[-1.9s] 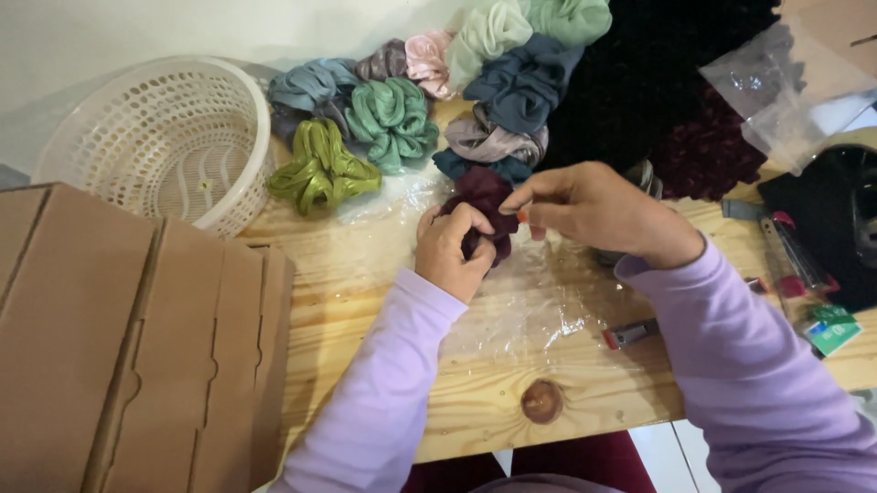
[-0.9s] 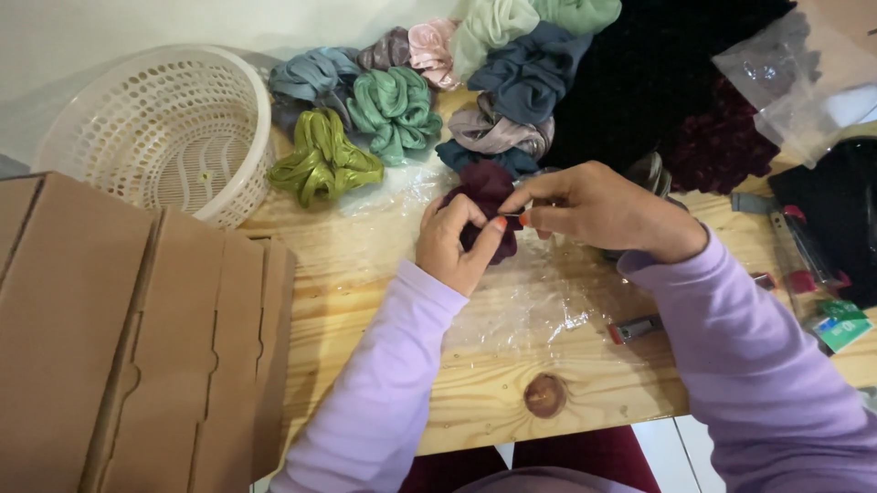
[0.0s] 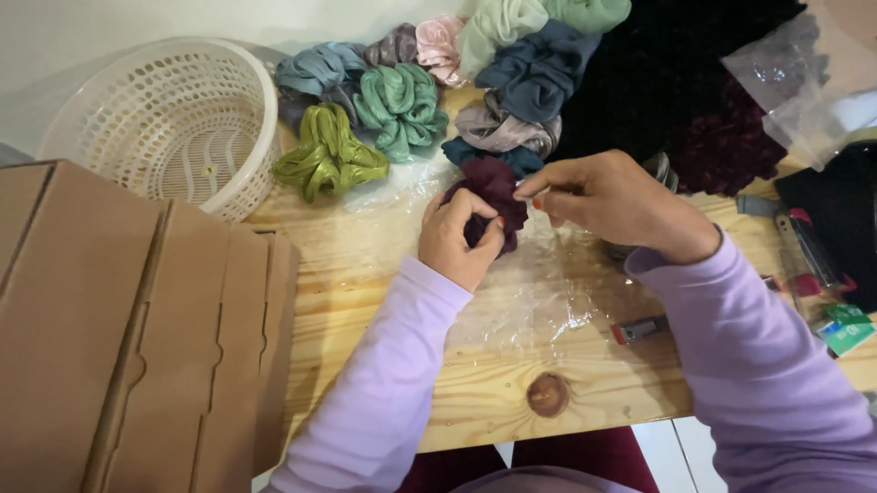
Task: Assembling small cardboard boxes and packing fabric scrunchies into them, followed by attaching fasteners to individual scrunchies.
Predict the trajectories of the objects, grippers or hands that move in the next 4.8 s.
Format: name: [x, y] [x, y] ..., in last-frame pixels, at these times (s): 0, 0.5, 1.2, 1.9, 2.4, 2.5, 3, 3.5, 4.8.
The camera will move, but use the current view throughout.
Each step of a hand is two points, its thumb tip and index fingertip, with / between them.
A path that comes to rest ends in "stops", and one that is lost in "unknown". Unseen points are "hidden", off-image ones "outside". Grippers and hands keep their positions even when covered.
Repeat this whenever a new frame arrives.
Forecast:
small metal snips: [534, 194] [520, 217] [538, 190] [530, 208] [530, 208] [536, 201] [535, 190] [543, 201] [536, 207]
left hand: [504, 221]/[490, 214] [496, 221]/[474, 198] [499, 222]/[482, 206] [494, 230]/[481, 190] [498, 232]/[501, 223] [498, 233]/[500, 222] [496, 233]/[497, 223] [492, 228]/[493, 209] [506, 231]/[496, 196]
right hand: [544, 204]/[515, 199] [538, 218]/[503, 200] [552, 199]/[519, 189] [542, 216]/[507, 197] [541, 216]/[511, 209] [540, 211]/[511, 208] [557, 196]/[514, 170] [553, 210]/[519, 193] [548, 214]/[512, 205]

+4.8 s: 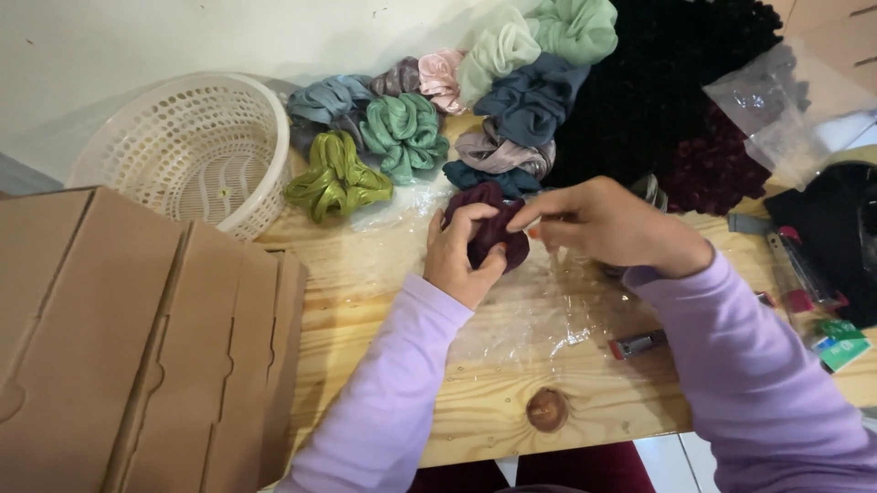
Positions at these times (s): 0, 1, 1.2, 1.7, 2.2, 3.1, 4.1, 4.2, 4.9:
small metal snips: [532, 226] [526, 211] [517, 219] [518, 217] [518, 219] [513, 217] [517, 217] [518, 217] [525, 203]
left hand: [505, 249]/[494, 216] [500, 252]/[497, 244] [508, 241]/[493, 244] [505, 239]/[477, 191] [501, 231]/[486, 235] [505, 239]/[486, 228] [489, 231]/[476, 193] [492, 230]/[479, 205] [501, 229]/[489, 233]
right hand: [543, 233]/[509, 224] [539, 214]/[515, 210] [531, 220]/[501, 210] [532, 220]/[501, 197] [532, 223]/[503, 211] [526, 221]/[501, 207] [533, 224]/[504, 210] [533, 225]/[503, 213] [535, 211]/[506, 196]

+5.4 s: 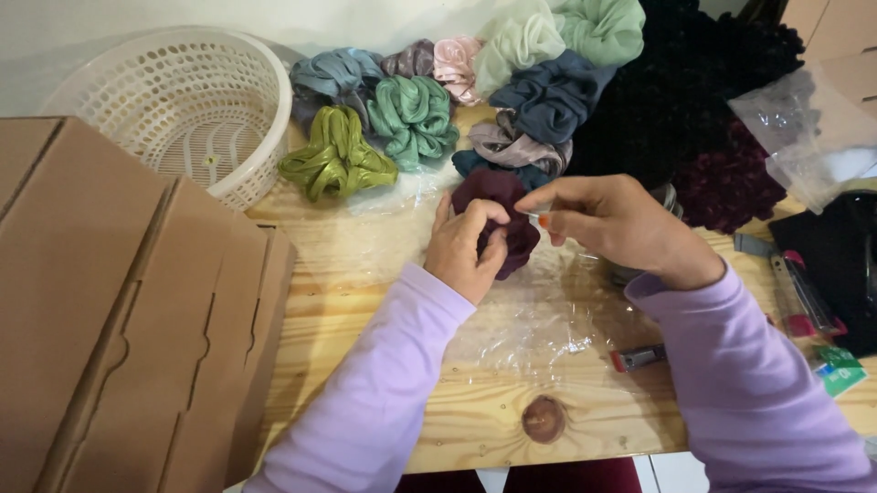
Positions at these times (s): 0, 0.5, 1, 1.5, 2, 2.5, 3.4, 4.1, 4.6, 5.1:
small metal snips: [536, 214] [538, 221] [538, 209] [542, 209] [543, 198] [529, 228] [536, 207] [526, 221] [546, 206] [543, 199]
left hand: [505, 234]/[501, 221] [513, 230]/[498, 232] [506, 232]/[488, 177] [503, 242]/[502, 226] [501, 243]/[502, 230] [505, 229]/[485, 195] [501, 241]/[504, 231] [503, 231]/[495, 193] [505, 241]/[505, 231] [515, 239]/[494, 237]
right hand: [555, 224]/[519, 209] [552, 224]/[520, 215] [551, 220]/[521, 197] [556, 218]/[526, 201] [559, 209]/[529, 177] [551, 233]/[516, 220] [553, 220]/[523, 204] [551, 236]/[513, 209] [554, 220]/[524, 204] [557, 217]/[523, 186]

